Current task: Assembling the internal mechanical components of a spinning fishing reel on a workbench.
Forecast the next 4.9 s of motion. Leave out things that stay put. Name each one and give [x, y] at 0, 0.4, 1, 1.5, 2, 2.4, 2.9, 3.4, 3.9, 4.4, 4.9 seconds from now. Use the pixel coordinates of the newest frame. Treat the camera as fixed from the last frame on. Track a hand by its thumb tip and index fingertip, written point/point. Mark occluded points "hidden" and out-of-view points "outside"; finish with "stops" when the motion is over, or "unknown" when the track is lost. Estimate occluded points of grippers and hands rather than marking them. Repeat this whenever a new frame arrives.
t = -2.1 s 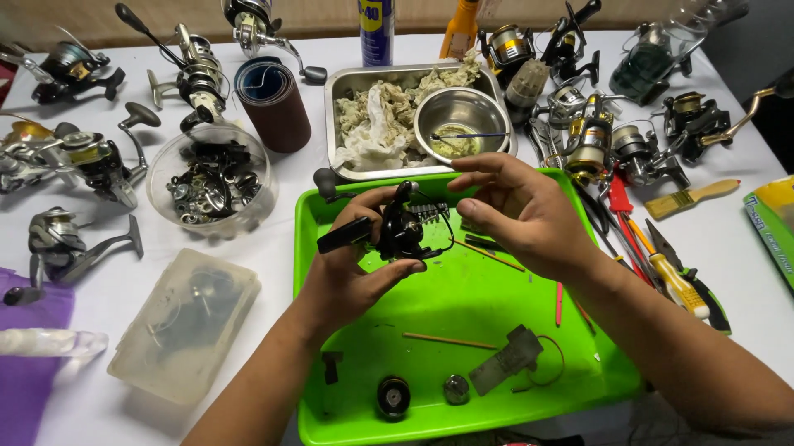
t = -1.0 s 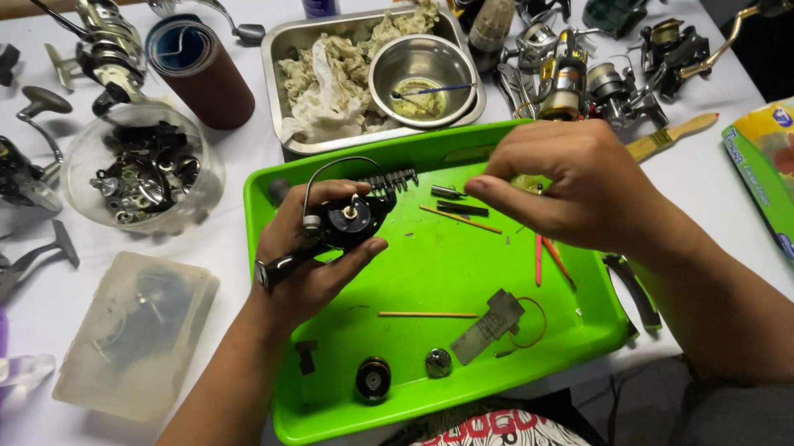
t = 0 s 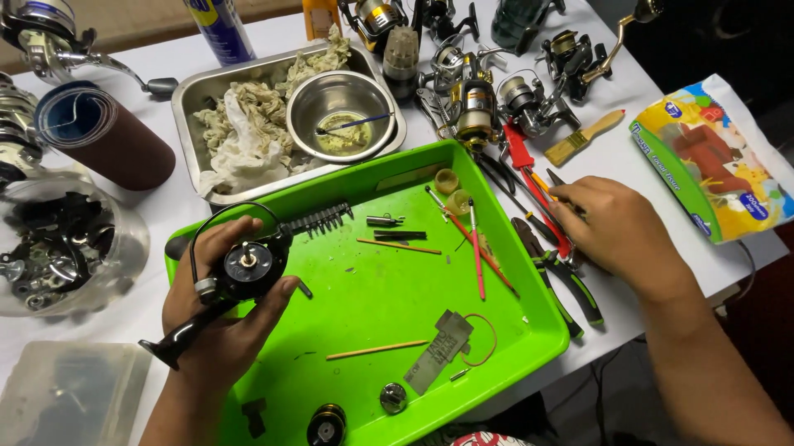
black spinning fishing reel: [244, 269] [258, 275] [255, 273] [247, 276] [247, 287] [235, 289] [260, 302] [255, 298] [262, 303] [258, 296] [247, 294]
silver wrench: hidden hidden [558, 143] [345, 254] [339, 261] [334, 296] [355, 257] [354, 273] [360, 256] [351, 266] [335, 300]
left hand: [293, 277]/[250, 225] [301, 285]/[261, 233] [295, 281]/[260, 242] [285, 279]/[251, 242] [290, 286]/[256, 244] [245, 284]/[231, 241] [297, 301]/[280, 261] [285, 287]/[265, 251] [295, 300]/[281, 258] [278, 288]/[264, 250] [246, 292]/[240, 242]
right hand: [557, 206]/[552, 194] [539, 193]/[550, 203] [564, 165]/[546, 139] [381, 278]/[324, 249] [365, 280]/[311, 259] [350, 320]/[301, 272] [379, 268]/[328, 258] [376, 294]/[326, 260] [382, 269]/[329, 258] [382, 283]/[330, 260] [356, 324]/[304, 269]

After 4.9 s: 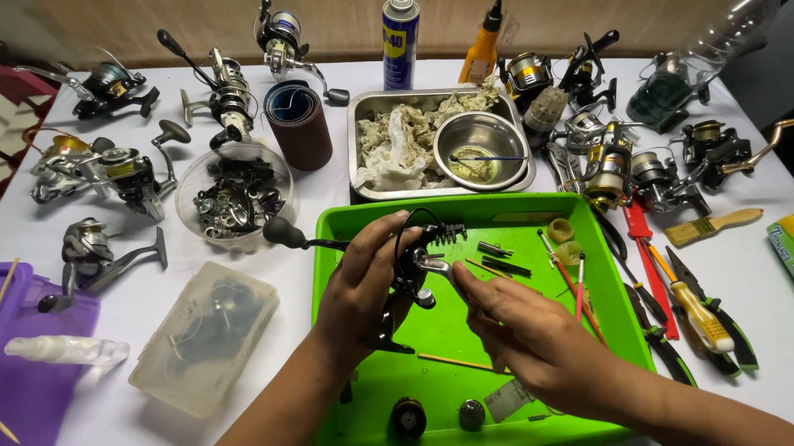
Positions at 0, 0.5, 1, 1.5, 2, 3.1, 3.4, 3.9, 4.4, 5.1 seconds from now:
black spinning fishing reel: [406, 273] [413, 271] [410, 272] [410, 270] [418, 279] [421, 286] [413, 275] [412, 277] [419, 280] [413, 275]
silver wrench: [469, 301] [491, 267] [474, 318] [474, 319] [493, 269] [495, 272] [491, 284] [482, 292] [493, 279] [480, 322]
left hand: [405, 271]/[414, 230] [418, 276]/[427, 237] [407, 264]/[417, 230] [403, 262]/[415, 226] [444, 290]/[444, 253] [450, 306]/[448, 261] [432, 284]/[435, 244] [414, 281]/[427, 239] [438, 288]/[443, 249] [411, 268]/[420, 235]
right hand: [479, 329]/[452, 267] [512, 294]/[479, 250] [473, 339]/[451, 272] [468, 340]/[449, 270] [506, 290]/[468, 260] [507, 290]/[471, 264] [504, 313]/[469, 265] [483, 320]/[457, 263] [507, 301]/[470, 265] [473, 340]/[450, 277]

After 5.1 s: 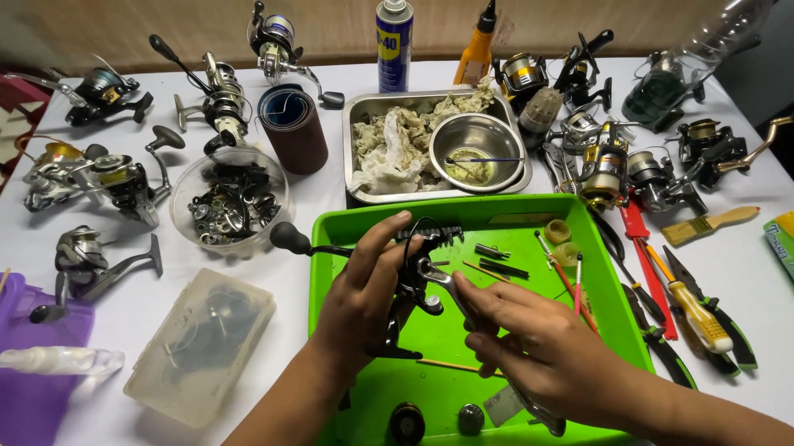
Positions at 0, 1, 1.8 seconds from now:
black spinning fishing reel: [409, 278] [422, 294] [415, 282]
silver wrench: [478, 325] [494, 285] [481, 312]
left hand: [408, 270]/[417, 237] [447, 319]/[450, 273] [418, 281]/[427, 242]
right hand: [472, 342]/[447, 279] [507, 299]/[471, 274] [478, 332]/[457, 274]

